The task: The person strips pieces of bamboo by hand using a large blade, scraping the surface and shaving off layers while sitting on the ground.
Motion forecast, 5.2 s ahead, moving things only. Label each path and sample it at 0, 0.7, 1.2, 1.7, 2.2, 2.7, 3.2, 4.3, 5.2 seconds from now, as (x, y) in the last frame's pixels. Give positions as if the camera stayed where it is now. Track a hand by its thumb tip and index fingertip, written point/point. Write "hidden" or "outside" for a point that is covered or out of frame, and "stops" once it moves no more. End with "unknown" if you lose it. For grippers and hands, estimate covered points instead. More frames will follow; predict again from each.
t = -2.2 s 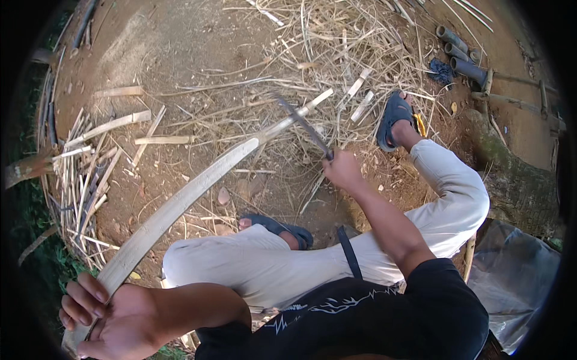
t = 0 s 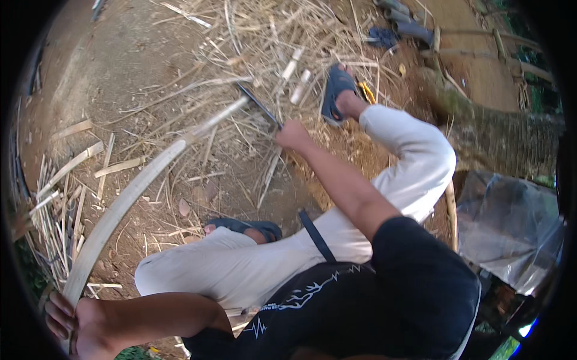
long bamboo strip: hidden (45, 243) (123, 94) (212, 131) (208, 143) (210, 145) (199, 155) (202, 167) (216, 160)
machete with holes in the blade: (264, 110) (269, 121) (269, 121) (269, 121) (269, 121) (269, 121) (272, 118) (241, 193) (258, 193)
right hand: (280, 133)/(287, 135) (226, 161)/(221, 146) (211, 171)/(221, 185) (223, 162)/(237, 181) (250, 148)/(262, 166) (230, 203)/(236, 213) (276, 148)/(287, 139) (303, 221)/(295, 195) (306, 186)/(300, 177)

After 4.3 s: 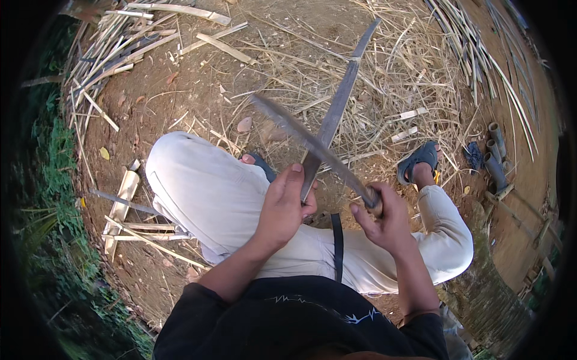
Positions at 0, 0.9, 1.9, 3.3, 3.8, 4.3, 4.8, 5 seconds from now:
long bamboo strip: (339, 103) (352, 110) (350, 98) (334, 134) (317, 135) (315, 137) (331, 135) (340, 136)
machete with holes in the blade: (323, 153) (327, 167) (369, 89) (383, 74) (372, 66) (372, 68) (326, 156) (329, 159)
left hand: (300, 169)/(313, 180) (309, 194)/(318, 212) (291, 192)/(312, 210) (263, 257)/(274, 278) (248, 259)/(261, 271) (247, 260)/(257, 274) (278, 262)/(273, 266) (289, 255)/(279, 257)
right hand: (354, 213)/(367, 189) (370, 193)/(374, 182) (398, 119)/(405, 115) (397, 94)/(403, 97) (390, 87)/(394, 87) (387, 87)/(392, 88) (369, 161)/(369, 148) (369, 170)/(370, 158)

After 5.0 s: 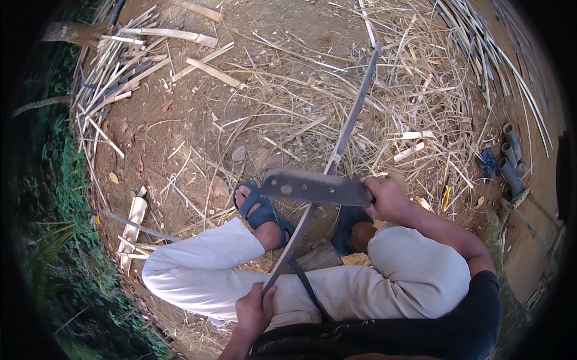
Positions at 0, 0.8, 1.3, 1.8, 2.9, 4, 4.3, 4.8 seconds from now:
long bamboo strip: (332, 166) (336, 110) (338, 107) (336, 113) (322, 140) (285, 195) (306, 182) (304, 182)
machete with holes in the blade: (323, 190) (305, 221) (331, 147) (343, 130) (312, 159) (296, 181) (289, 216) (320, 140)
left hand: (278, 290)/(269, 292) (311, 243)/(310, 233) (329, 207)/(323, 209) (319, 225)/(314, 230) (282, 289)/(277, 291) (287, 216)/(294, 228) (304, 230)/(302, 234) (292, 242)/(286, 251)
right hand: (365, 202)/(366, 189) (354, 210)/(352, 194) (373, 166)/(379, 153) (379, 152)/(384, 140) (363, 151)/(365, 143) (341, 192)/(345, 181) (340, 195)/(341, 187) (360, 157)/(362, 147)

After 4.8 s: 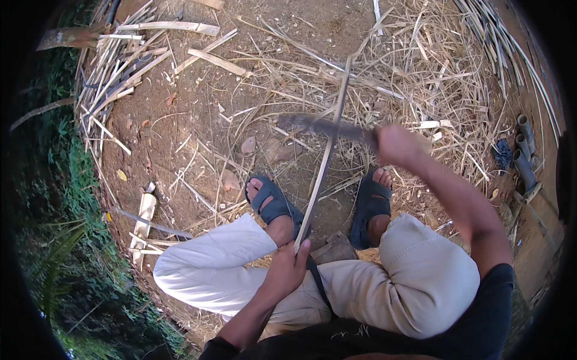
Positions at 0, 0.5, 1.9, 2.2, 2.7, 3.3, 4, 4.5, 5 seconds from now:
long bamboo strip: (320, 175) (316, 181) (335, 166) (352, 155) (354, 183) (351, 182) (346, 185) (348, 202) (342, 213)
machete with holes in the blade: (335, 130) (361, 99) (324, 158) (344, 177) (377, 121) (344, 175) (367, 134) (344, 198) (384, 131)
left hand: (307, 240)/(301, 248) (288, 259)/(284, 266) (324, 194)/(328, 199) (333, 201)/(330, 214) (336, 225)/(332, 238) (336, 226)/(332, 237) (329, 245)/(325, 254) (319, 269)/(315, 277) (310, 280)/(307, 286)
right hand: (378, 148)/(381, 138) (388, 129)/(391, 129) (366, 173)/(370, 166) (387, 173)/(390, 161) (406, 151)/(410, 149) (387, 186)/(390, 174) (391, 166)/(395, 161) (392, 161)/(394, 153) (403, 159)/(408, 153)

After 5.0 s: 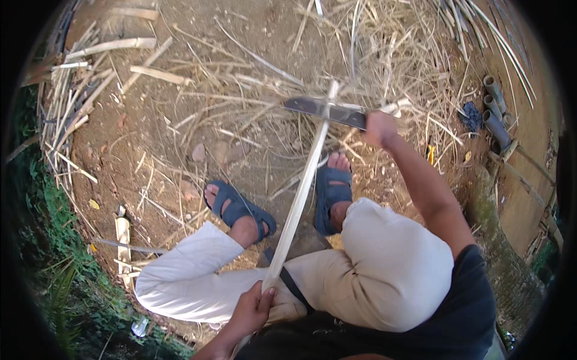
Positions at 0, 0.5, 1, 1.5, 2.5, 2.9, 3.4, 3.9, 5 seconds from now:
long bamboo strip: (298, 207) (302, 207) (299, 200) (315, 176) (313, 188) (345, 186) (282, 159) (285, 174) (264, 188)
machete with holes in the blade: (334, 112) (338, 108) (343, 103) (343, 106) (369, 97) (398, 83) (332, 96) (302, 102) (300, 94)
left hand: (278, 280)/(278, 285) (276, 280)/(276, 287) (275, 269)/(274, 280) (280, 242)/(275, 257) (275, 265)/(272, 278) (269, 293)/(265, 304) (268, 183)/(284, 193) (270, 212)/(282, 222) (246, 251)/(256, 261)
right hand: (357, 138)/(362, 131) (363, 132)/(368, 131) (354, 133)/(360, 139) (368, 140)/(372, 135) (370, 129)/(374, 138) (402, 114)/(407, 120) (351, 132)/(356, 127) (344, 127)/(344, 116) (338, 117)/(341, 108)

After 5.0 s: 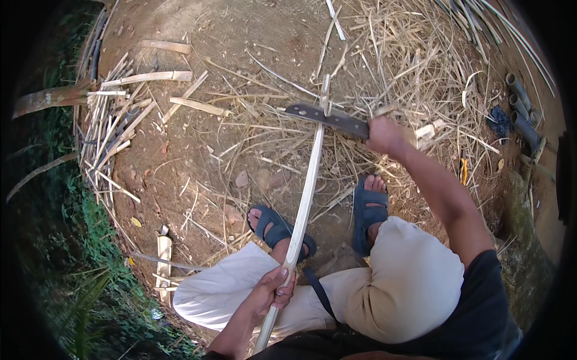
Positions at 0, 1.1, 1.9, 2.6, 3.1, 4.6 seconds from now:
long bamboo strip: (304, 211) (304, 214) (238, 181) (152, 177) (69, 127) (285, 228)
machete with holes in the blade: (334, 120) (322, 123) (236, 128) outside (274, 49) (289, 244)
left hand: (286, 270)/(295, 279) (286, 281)/(293, 290) (257, 301)/(272, 311) (168, 237)/(201, 249) (63, 140)/(85, 113) (292, 275)/(303, 275)
right hand: (371, 140)/(373, 131) (359, 133)/(360, 126) (308, 105)/(311, 91) (343, 32)/(355, 47) (314, 102)/(331, 112) (337, 252)/(335, 236)

